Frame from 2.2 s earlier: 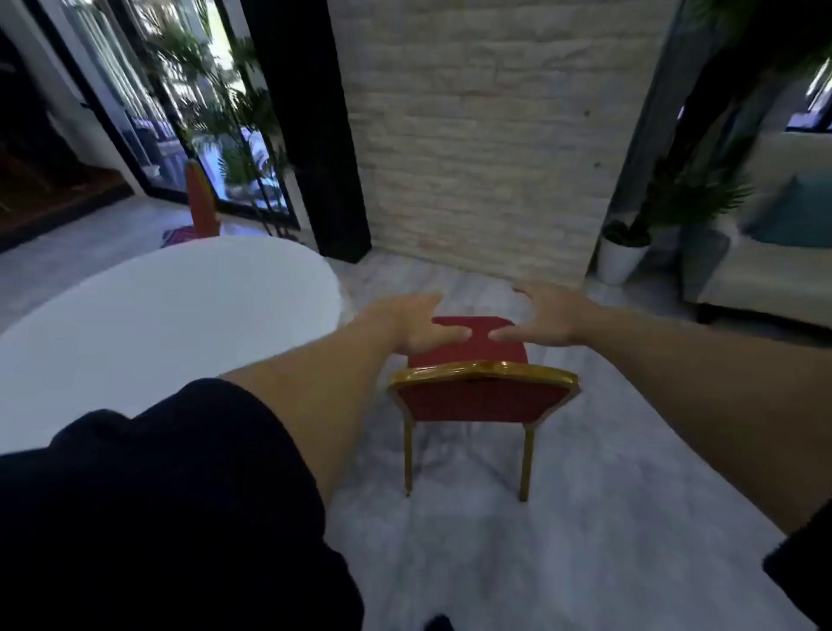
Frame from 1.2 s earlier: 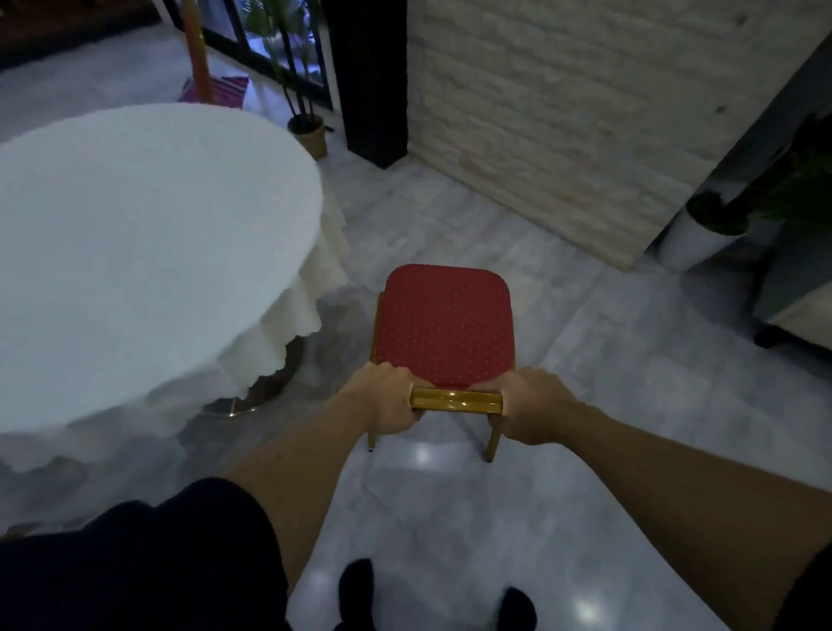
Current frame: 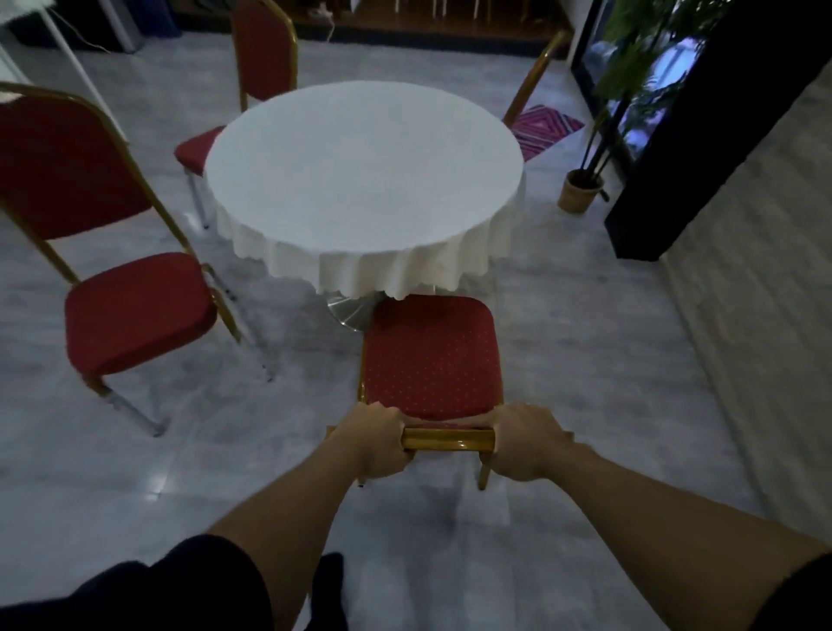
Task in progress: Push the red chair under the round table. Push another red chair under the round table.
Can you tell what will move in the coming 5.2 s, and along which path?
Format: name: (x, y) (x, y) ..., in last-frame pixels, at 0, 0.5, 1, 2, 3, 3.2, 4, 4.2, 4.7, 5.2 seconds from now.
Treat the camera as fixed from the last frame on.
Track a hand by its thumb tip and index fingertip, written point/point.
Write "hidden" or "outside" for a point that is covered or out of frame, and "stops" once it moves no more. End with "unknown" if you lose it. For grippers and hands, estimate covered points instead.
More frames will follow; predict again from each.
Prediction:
red chair with gold legs: (432, 371) (434, 378) (418, 314) (452, 299) stops
red chair with gold frame: (530, 85) (530, 85) (530, 85) (530, 85) (530, 85) (530, 85) (530, 85) (530, 85) (511, 41) (500, 75)
left hand: (415, 446)/(419, 441) (435, 463)/(447, 443) (409, 353)/(424, 339) (531, 170)/(498, 164) (682, 35)/(635, 50) (669, 15)/(625, 36) outside/(600, 7) outside/(589, 7) (582, 5)/(554, 14) (562, 47)/(547, 54)
right hand: (481, 446)/(448, 424) (501, 443)/(468, 434) (463, 338)/(439, 333) (543, 172)/(546, 174) (679, 45)/(677, 61) (670, 35)/(670, 42) (634, 8)/(629, 6) (620, 7)/(612, 4) (580, 14)/(571, 5) (565, 48)/(544, 40)

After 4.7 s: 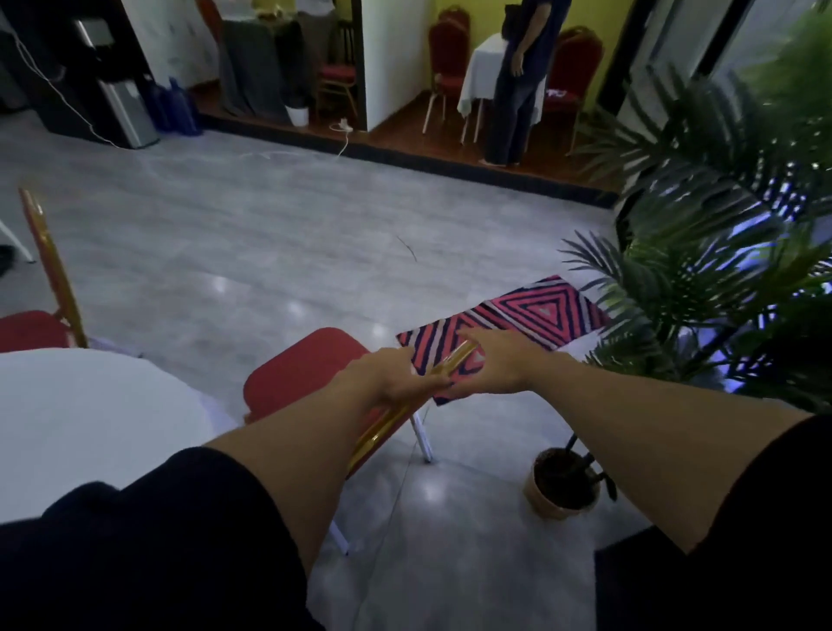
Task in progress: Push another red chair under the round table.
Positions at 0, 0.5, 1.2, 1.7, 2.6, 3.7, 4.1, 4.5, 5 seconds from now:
red chair with gold frame: (325, 371) (343, 385) (345, 388) (333, 385) (305, 376) (324, 432) (287, 460) (286, 466) (269, 431)
left hand: (450, 376)/(410, 350) (430, 410)/(411, 398) (406, 417)/(407, 395) (418, 389)/(404, 381) (414, 323)/(386, 318) (423, 299)/(394, 309) (368, 334)/(340, 339) (365, 337)/(348, 344) (251, 258)/(228, 298)
right hand: (444, 393)/(460, 329) (449, 400)/(424, 353) (438, 375)/(417, 391) (434, 341)/(417, 360) (403, 288)/(392, 310) (382, 282)/(386, 296) (330, 307)/(334, 329) (329, 312)/(327, 328) (259, 256)/(224, 273)

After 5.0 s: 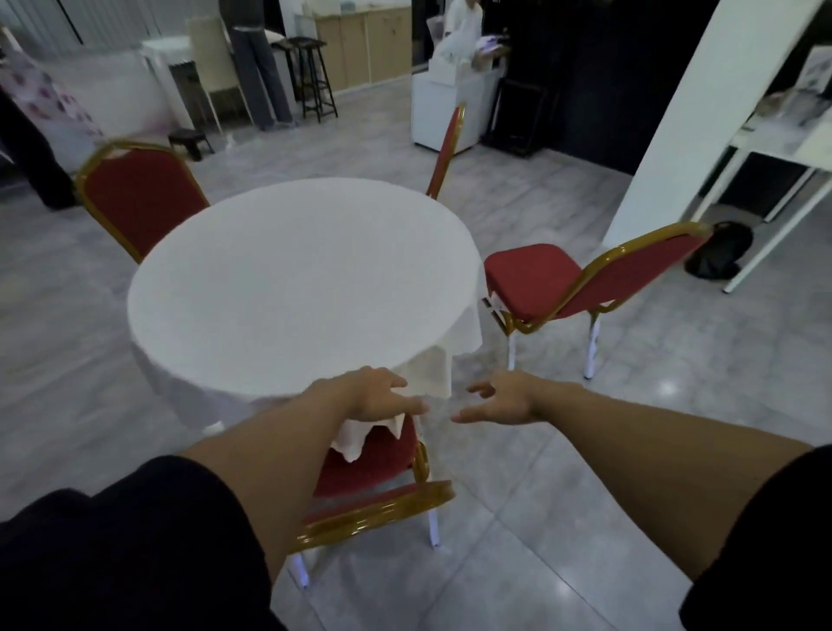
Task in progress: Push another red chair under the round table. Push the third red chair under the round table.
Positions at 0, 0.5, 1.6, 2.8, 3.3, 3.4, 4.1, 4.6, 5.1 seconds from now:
red chair with gold frame: (572, 286) (572, 286) (574, 261) (547, 289) (537, 296) (535, 296) (530, 309) (515, 309) (474, 313)
left hand: (433, 403)/(407, 382) (671, 280)/(629, 266) (727, 217)/(683, 198) (653, 248)/(648, 251) (685, 246)/(682, 247) (687, 244)/(681, 246) (703, 229)/(690, 233) (682, 211)/(668, 213) (618, 203)/(592, 212)
right hand: (448, 417)/(466, 385) (662, 300)/(665, 290) (745, 224)/(732, 197) (684, 240)/(671, 247) (697, 227)/(677, 239) (696, 225)/(677, 238) (690, 206)/(697, 217) (658, 188)/(665, 200) (595, 187)/(597, 199)

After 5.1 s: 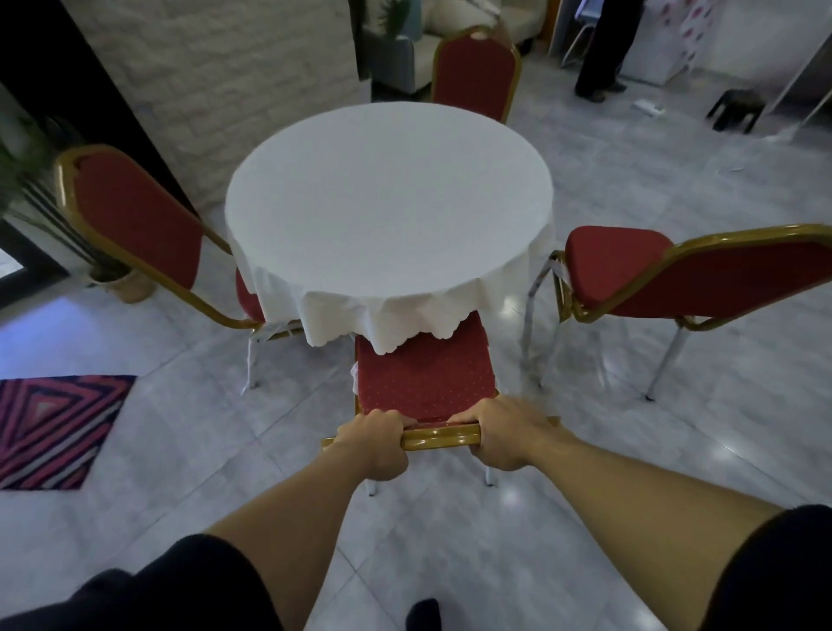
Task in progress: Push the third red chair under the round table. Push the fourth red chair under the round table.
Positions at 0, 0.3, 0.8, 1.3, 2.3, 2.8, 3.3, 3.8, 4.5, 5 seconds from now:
red chair with gold frame: (425, 384) (430, 374) (440, 369) (566, 300) stops
red chair with gold frame: (657, 276) (657, 276) (657, 276) (657, 276) (647, 268) (627, 277) (624, 269) (616, 256) (592, 270) (587, 274)
left hand: (392, 452)/(420, 433) (419, 428)/(442, 415) (464, 432)/(451, 413) (655, 320)/(599, 290) (809, 245)/(779, 207) (742, 255)/(733, 258) (764, 242)/(756, 248) (780, 215)/(763, 222) (805, 208)/(790, 218) (806, 199)/(785, 209)
right hand: (477, 437)/(442, 436) (491, 407)/(467, 402) (499, 414)/(488, 394) (670, 333)/(654, 281) outside (803, 255)/(775, 254) (813, 235)/(780, 239) (808, 212)/(781, 219) (798, 183)/(775, 199) (781, 176)/(765, 191)

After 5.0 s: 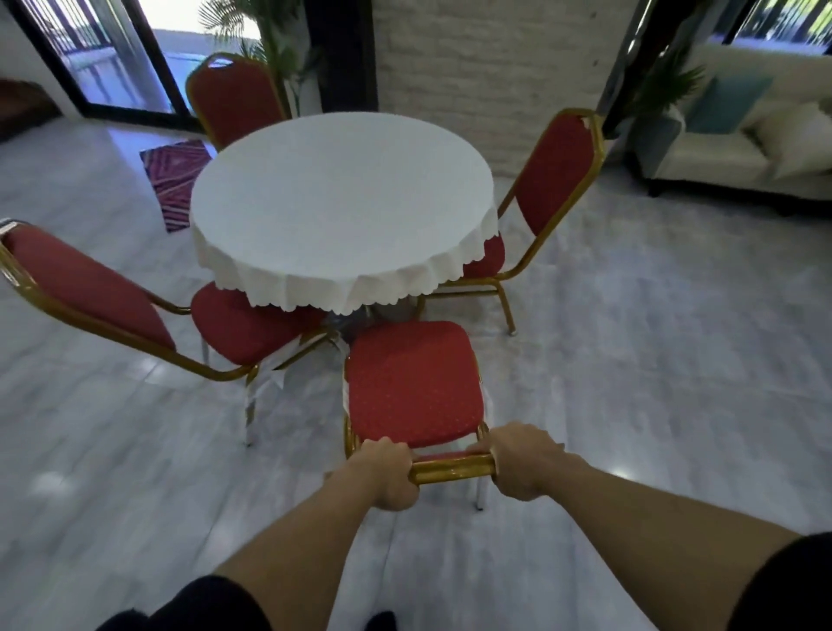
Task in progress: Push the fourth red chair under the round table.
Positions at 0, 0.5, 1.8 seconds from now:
red chair with gold frame: (415, 397) (490, 399) (467, 288)
left hand: (409, 482)/(412, 478) (502, 486)/(505, 473) (442, 353)/(443, 350)
right hand: (502, 464)/(476, 460) (575, 447)/(541, 448) (503, 322)/(484, 330)

